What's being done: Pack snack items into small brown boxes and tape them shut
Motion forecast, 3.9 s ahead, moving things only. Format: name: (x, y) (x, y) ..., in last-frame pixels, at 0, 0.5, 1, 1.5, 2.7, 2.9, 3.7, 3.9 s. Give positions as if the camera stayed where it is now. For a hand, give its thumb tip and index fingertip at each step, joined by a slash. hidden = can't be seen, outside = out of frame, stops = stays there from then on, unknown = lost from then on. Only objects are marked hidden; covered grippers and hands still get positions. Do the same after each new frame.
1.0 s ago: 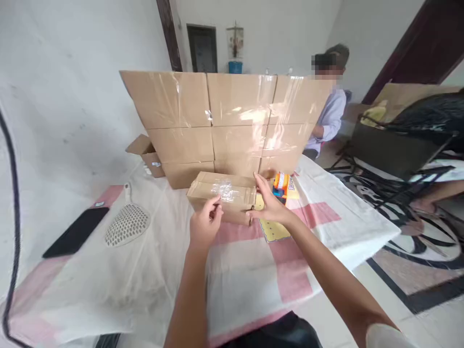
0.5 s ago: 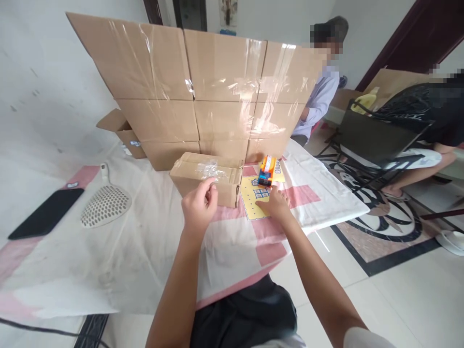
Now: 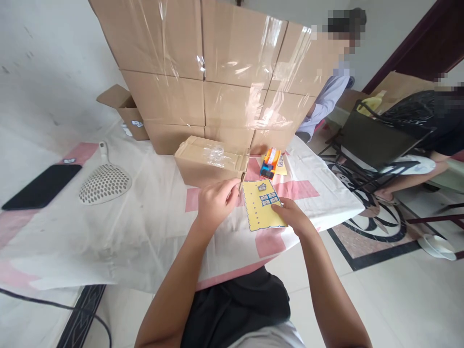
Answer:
small brown cardboard box: (210, 163) (210, 163) (210, 163) (210, 163) (210, 160) (210, 165) (295, 143) (311, 139)
yellow sticker sheet: (263, 204) (267, 217) (270, 212) stops
small blue and white sticker: (262, 188) (266, 194) (270, 198) (269, 186) (239, 166) (236, 178) (298, 157) (309, 154)
left hand: (231, 186)/(238, 184) (266, 196)/(263, 197) (262, 188)/(267, 195) (259, 183)/(259, 186) (185, 150)/(178, 145) (183, 151)/(177, 146) (252, 185)/(255, 186) (214, 193)/(212, 195)
right hand: (272, 204)/(267, 204) (273, 212)/(272, 211) (278, 181)/(272, 198) (272, 185)/(270, 194) (239, 167)/(240, 166) (236, 181)/(231, 163) unknown

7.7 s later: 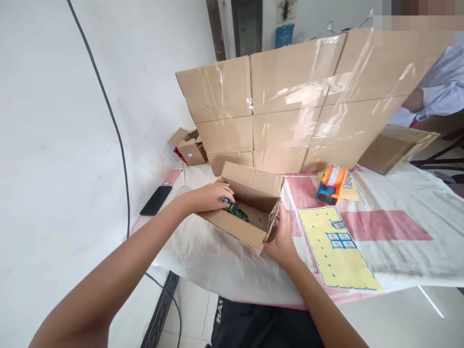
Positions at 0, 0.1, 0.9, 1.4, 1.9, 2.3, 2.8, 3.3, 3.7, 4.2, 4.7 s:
small brown cardboard box: (243, 208) (241, 211) (248, 218) (246, 212) (255, 195) (269, 185) stops
orange and blue tape dispenser: (331, 185) (331, 185) (331, 185) (331, 185) (328, 185) (334, 181) (340, 178) (354, 184) stops
green snack packet: (236, 210) (234, 212) (262, 221) hidden hidden hidden hidden hidden hidden hidden hidden
left hand: (229, 206)/(235, 208) (225, 208)/(234, 202) (218, 251)/(225, 213) (221, 205)/(219, 203) (247, 203)/(248, 192) (323, 199)/(317, 190) (339, 192)/(333, 197) (339, 207)/(332, 207) (339, 202)/(336, 208) (329, 203)/(325, 209) (328, 199)/(324, 206)
right hand: (253, 236)/(281, 201) (254, 238)/(279, 203) (296, 225)/(284, 197) (284, 205)/(276, 187) (342, 180)/(339, 185) (352, 183)/(342, 187) (354, 183)/(346, 189) (376, 178)/(369, 189) (377, 178)/(371, 189) unknown

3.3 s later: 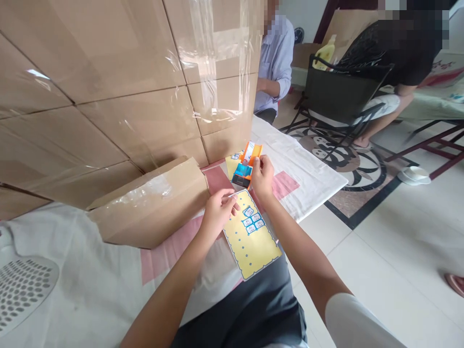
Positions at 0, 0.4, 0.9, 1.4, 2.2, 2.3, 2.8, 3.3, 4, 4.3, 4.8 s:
small brown cardboard box: (151, 206) (151, 206) (151, 206) (151, 206) (151, 206) (151, 206) (149, 212) (145, 215) (153, 207) (154, 206) (148, 209)
yellow sticker sheet: (250, 234) (250, 234) (250, 234) (250, 234) (250, 234) (250, 234) (250, 234) (250, 234) (250, 234) (250, 234) (252, 250)
strip of clear tape: (233, 194) (241, 187) (235, 185) (227, 198) (136, 193) (139, 194) (146, 182) (144, 179) (148, 190) (150, 189) (156, 187)
left hand: (238, 194)/(237, 194) (239, 188)/(239, 193) (234, 190)/(233, 198) (228, 189)/(229, 196) (148, 197)/(112, 186) (148, 195)/(123, 184) (161, 202)/(147, 182) (166, 210)/(158, 186) (158, 218)/(145, 201) (160, 219)/(146, 202) (242, 255)/(237, 231)

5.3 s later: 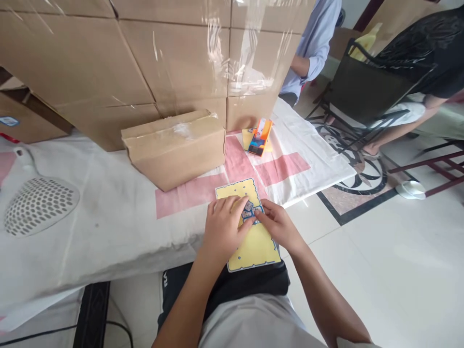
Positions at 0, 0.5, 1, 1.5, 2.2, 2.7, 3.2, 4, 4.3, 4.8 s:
yellow sticker sheet: (247, 225) (246, 189) (242, 185) stops
small blue and white sticker: (248, 207) (228, 203) (224, 207) (218, 212) (218, 213) (220, 211) (222, 211) (212, 209) (208, 211) (209, 221)
left hand: (250, 216)/(249, 201) (227, 208)/(225, 194) (219, 213)/(223, 212) (213, 215)/(217, 218) (211, 217)/(216, 219) (211, 216)/(214, 221) (210, 215)/(214, 220) (202, 213)/(205, 220) (198, 216)/(200, 223) (196, 226)/(203, 230)
right hand: (254, 209)/(258, 214) (259, 177)/(259, 167) (224, 216)/(220, 207) (220, 216)/(212, 213) (219, 214)/(214, 217) (225, 210)/(223, 214) (230, 206)/(228, 210) (251, 171)/(257, 169) (260, 169)/(252, 167) (222, 204)/(216, 200)

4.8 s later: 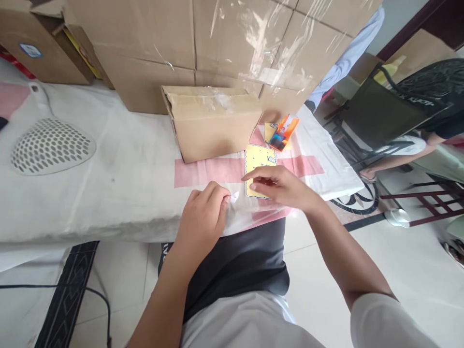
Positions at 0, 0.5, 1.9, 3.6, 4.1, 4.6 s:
small brown cardboard box: (214, 121) (214, 121) (206, 111) hidden (340, 122) (323, 86)
small blue and white sticker: (233, 197) (234, 205) (248, 124) hidden hidden hidden
strip of clear tape: (223, 101) (223, 101) (223, 101) hidden (353, 106) hidden
left hand: (224, 197)/(229, 204) (223, 207)/(229, 213) (199, 120)/(201, 90) (172, 114)/(168, 78) (195, 129)/(203, 113) (195, 129)/(199, 122)
right hand: (252, 181)/(243, 178) (242, 207)/(235, 204) (255, 124)/(255, 126) unknown

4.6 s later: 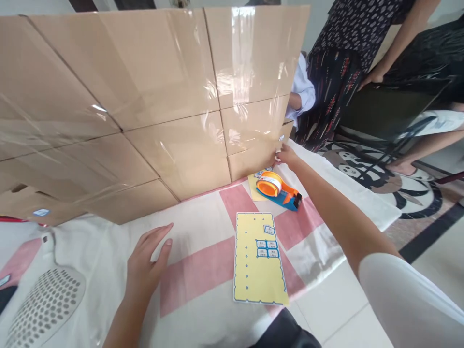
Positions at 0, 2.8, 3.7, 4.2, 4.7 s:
small brown cardboard box: (286, 133) (288, 144) stops
small brown cardboard box: hidden (177, 245) (163, 256) (154, 264) (136, 276)
red snack bag: hidden outside outside (111, 226) (158, 258)
left hand: (168, 241)/(172, 228) (92, 280)/(100, 270) outside (61, 239)/(50, 242) (120, 281)/(133, 270)
right hand: (277, 152)/(280, 144) (207, 259)/(208, 254) unknown

